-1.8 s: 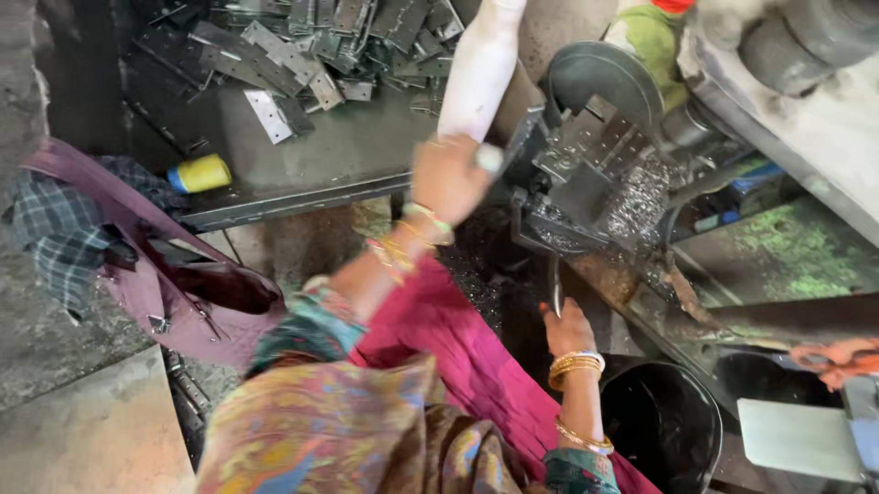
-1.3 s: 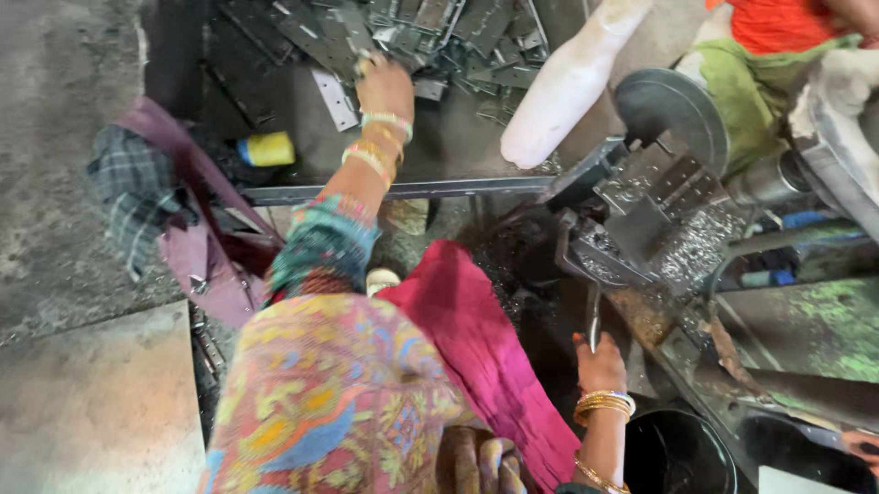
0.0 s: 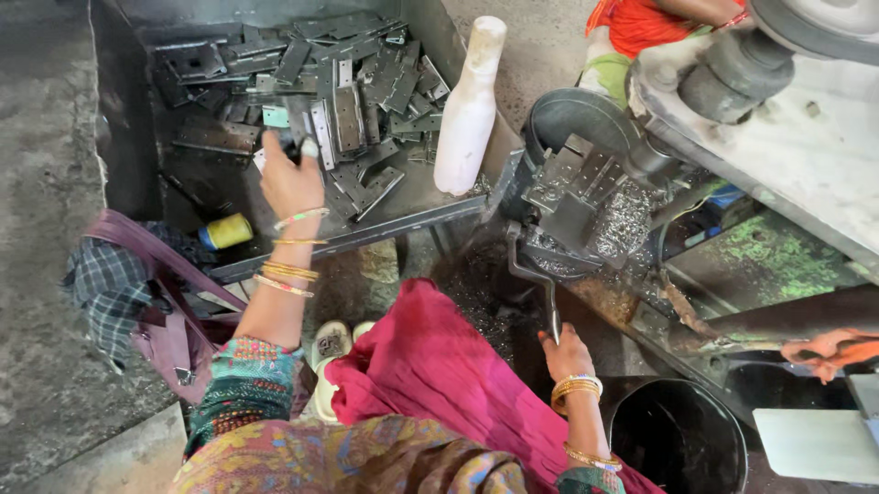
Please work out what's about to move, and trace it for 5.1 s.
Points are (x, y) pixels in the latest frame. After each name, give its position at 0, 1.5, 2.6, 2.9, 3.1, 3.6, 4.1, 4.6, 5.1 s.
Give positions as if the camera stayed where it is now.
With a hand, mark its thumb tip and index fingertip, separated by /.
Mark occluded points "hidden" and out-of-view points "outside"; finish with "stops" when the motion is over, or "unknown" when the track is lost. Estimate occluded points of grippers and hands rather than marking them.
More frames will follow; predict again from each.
bent metal lever handle: (551, 305) (552, 299) (538, 306) (532, 297) (547, 298) (551, 299) (548, 293) (537, 308) (540, 301)
steel hinge: (290, 137) (594, 174) (590, 169) (593, 145) (596, 149) (603, 189) (578, 199) (580, 193) (582, 184)
left hand: (310, 151)/(280, 141) (570, 224)/(562, 209) (577, 194)/(570, 191) (579, 180)/(572, 175) (579, 181)/(572, 174) (599, 210)/(601, 194) (552, 232)/(544, 227) (563, 233)/(553, 220) (563, 208)/(558, 204)
right hand: (542, 332)/(560, 333) (539, 319)/(559, 316) (530, 327)/(543, 330) (527, 324)/(542, 326) (536, 323)/(556, 317) (536, 316)/(559, 308) (535, 319)/(561, 312) (533, 329)/(546, 331) (527, 325)/(543, 324)

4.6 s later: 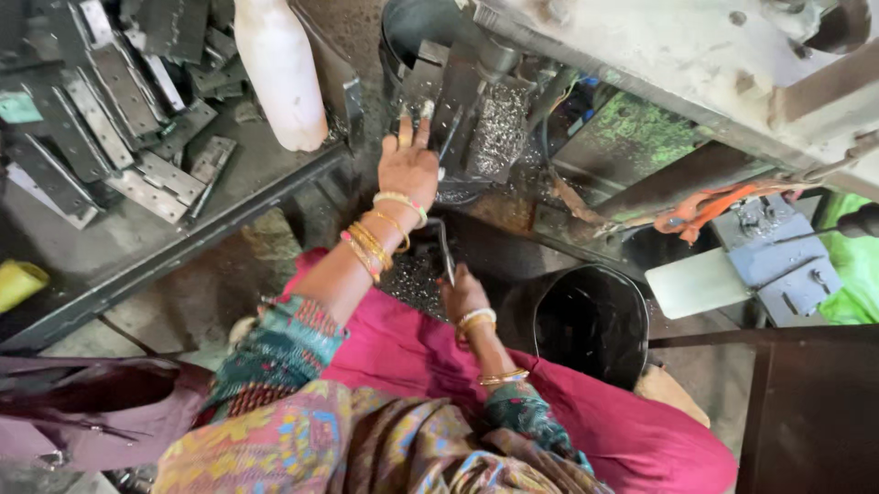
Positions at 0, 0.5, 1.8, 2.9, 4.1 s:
bent metal lever handle: (445, 251) (447, 243) hidden (453, 232) (448, 248)
steel hinge: (446, 121) (447, 110) (450, 75) hidden hidden
steel hinge: (209, 170) (209, 170) (209, 170) (249, 151) (439, 123)
left hand: (443, 169)/(430, 158) (437, 141)/(432, 138) (461, 116)/(451, 107) (268, 159)/(254, 143) (432, 152)/(431, 151)
right hand: (447, 273)/(460, 270) (441, 270)/(456, 264) (452, 280)/(466, 272) (452, 246)/(471, 222) (441, 264)/(454, 264)

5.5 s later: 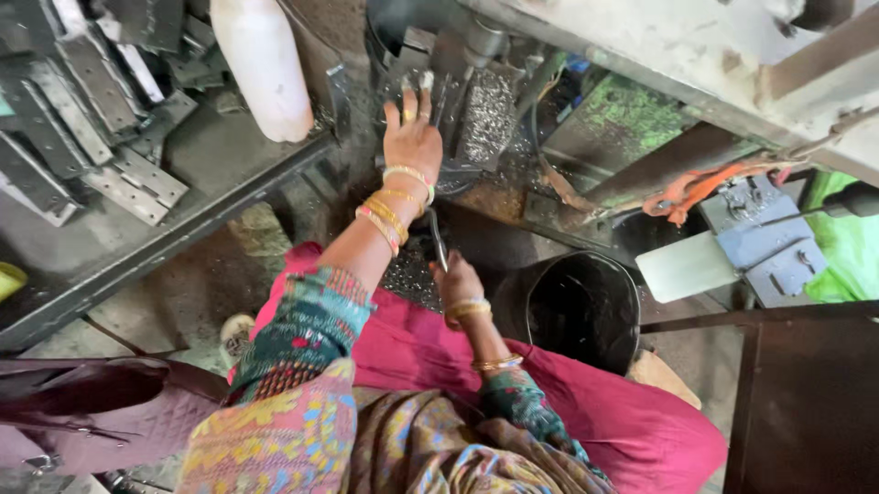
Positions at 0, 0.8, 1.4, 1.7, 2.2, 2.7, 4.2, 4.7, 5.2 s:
bent metal lever handle: (437, 240) (442, 264) (451, 242) (451, 233) (441, 242) (437, 240) (466, 250) (458, 239) (464, 236)
steel hinge: (442, 103) (444, 86) (463, 94) (457, 95) (439, 114) (434, 114) (387, 112) (76, 96) (115, 106)
steel hinge: (135, 185) (135, 185) (135, 185) (135, 185) (135, 185) (135, 185) hidden hidden (247, 117)
left hand: (430, 137)/(425, 131) (440, 115)/(431, 109) (469, 147)/(464, 131) (452, 144)/(447, 146) (448, 154)/(428, 138) (426, 150)/(417, 143) (427, 133)/(422, 130) (200, 121)/(189, 114) (252, 130)/(262, 114)
right hand: (435, 260)/(449, 258) (431, 282)/(444, 283) (448, 263)/(468, 249) (442, 254)/(460, 247) (440, 263)/(455, 264) (437, 262)/(452, 264) (468, 270)/(472, 272) (457, 263)/(473, 259) (457, 261)/(478, 256)

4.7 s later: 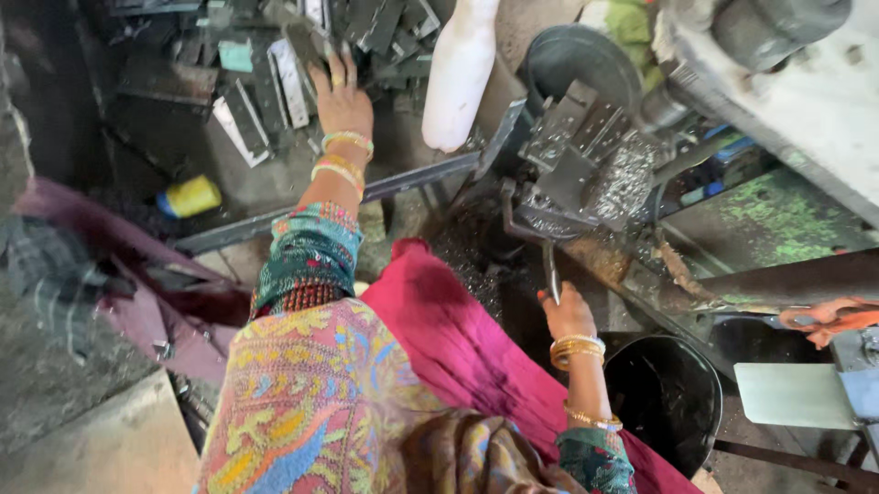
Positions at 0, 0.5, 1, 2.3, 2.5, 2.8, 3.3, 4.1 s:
bent metal lever handle: (551, 268) (557, 266) (547, 263) (530, 268) (544, 263) (534, 283) (547, 256) (551, 259)
steel hinge: (308, 49) (342, 71) stops
steel hinge: hidden (443, 104) (624, 143) (615, 123) (619, 119) (627, 121) (617, 179) (619, 141)
left hand: (365, 92)/(358, 83) (413, 112)/(425, 101) (562, 183)/(560, 169) (579, 155)/(571, 150) (577, 153)/(570, 151) (584, 137)/(575, 132) (570, 190)/(573, 169) (567, 168)/(562, 164)
right hand: (543, 290)/(559, 291) (543, 288)/(564, 290) (532, 283)/(559, 278) (525, 289)/(535, 294) (526, 291)/(543, 293) (519, 293)/(534, 296) (530, 276)/(541, 279) (533, 281)/(549, 278)

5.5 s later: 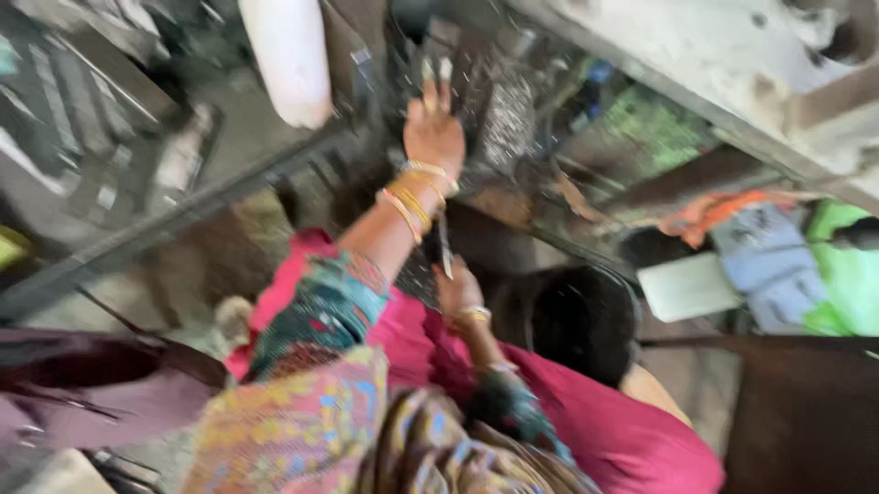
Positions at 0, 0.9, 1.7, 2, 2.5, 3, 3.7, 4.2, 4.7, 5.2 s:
bent metal lever handle: (445, 244) (465, 225) (461, 219) (458, 222) (453, 225) (450, 227) (454, 216) (440, 244) (439, 244) (452, 221)
steel hinge: (460, 85) (214, 134) hidden hidden hidden hidden hidden hidden hidden hidden
steel hinge: (185, 151) hidden (263, 142) (286, 137) (446, 183) (453, 133) (462, 89) (457, 87) (463, 59) (453, 151)
left hand: (453, 125)/(447, 118) (240, 144)/(222, 134) (253, 151)/(240, 124) (283, 159)/(282, 132) (427, 173)/(433, 158) (442, 167)/(433, 158) (442, 129)/(436, 124) (448, 120)/(439, 114) (450, 99)/(444, 87) (436, 173)/(434, 158)
right hand: (436, 263)/(450, 259) (457, 248)/(476, 247) (456, 237)/(475, 226) (446, 225)/(462, 203) (456, 204)/(451, 179) (446, 252)/(463, 231) (443, 255)/(458, 251) (436, 258)/(448, 261) (436, 264)/(451, 266) (440, 247)/(456, 240)

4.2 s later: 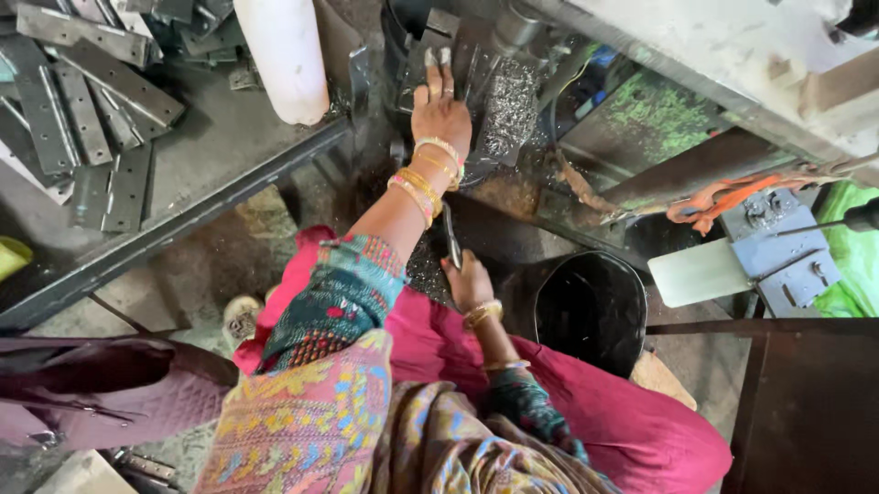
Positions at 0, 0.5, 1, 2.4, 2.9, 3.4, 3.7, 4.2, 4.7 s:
bent metal lever handle: (450, 236) (450, 236) (462, 213) (453, 235) (450, 214) (459, 215) (450, 217) (457, 217) (459, 241)
steel hinge: (464, 75) (470, 47) (457, 142) (453, 110) (454, 78) (469, 81) (460, 70) (464, 63) (423, 87)
left hand: (456, 109)/(447, 103) (459, 88)/(452, 75) (445, 165)/(442, 149) (447, 137)/(439, 133) (448, 126)/(443, 117) (451, 117)/(446, 113) (452, 115)/(446, 110) (448, 115)/(442, 107) (426, 125)/(424, 113)
right hand: (447, 250)/(459, 252) (447, 256)/(462, 258) (450, 239)/(467, 232) (451, 249)/(465, 243) (448, 242)/(462, 242) (447, 251)/(460, 248) (446, 247)/(462, 249) (448, 247)/(467, 240) (454, 257)/(472, 259)

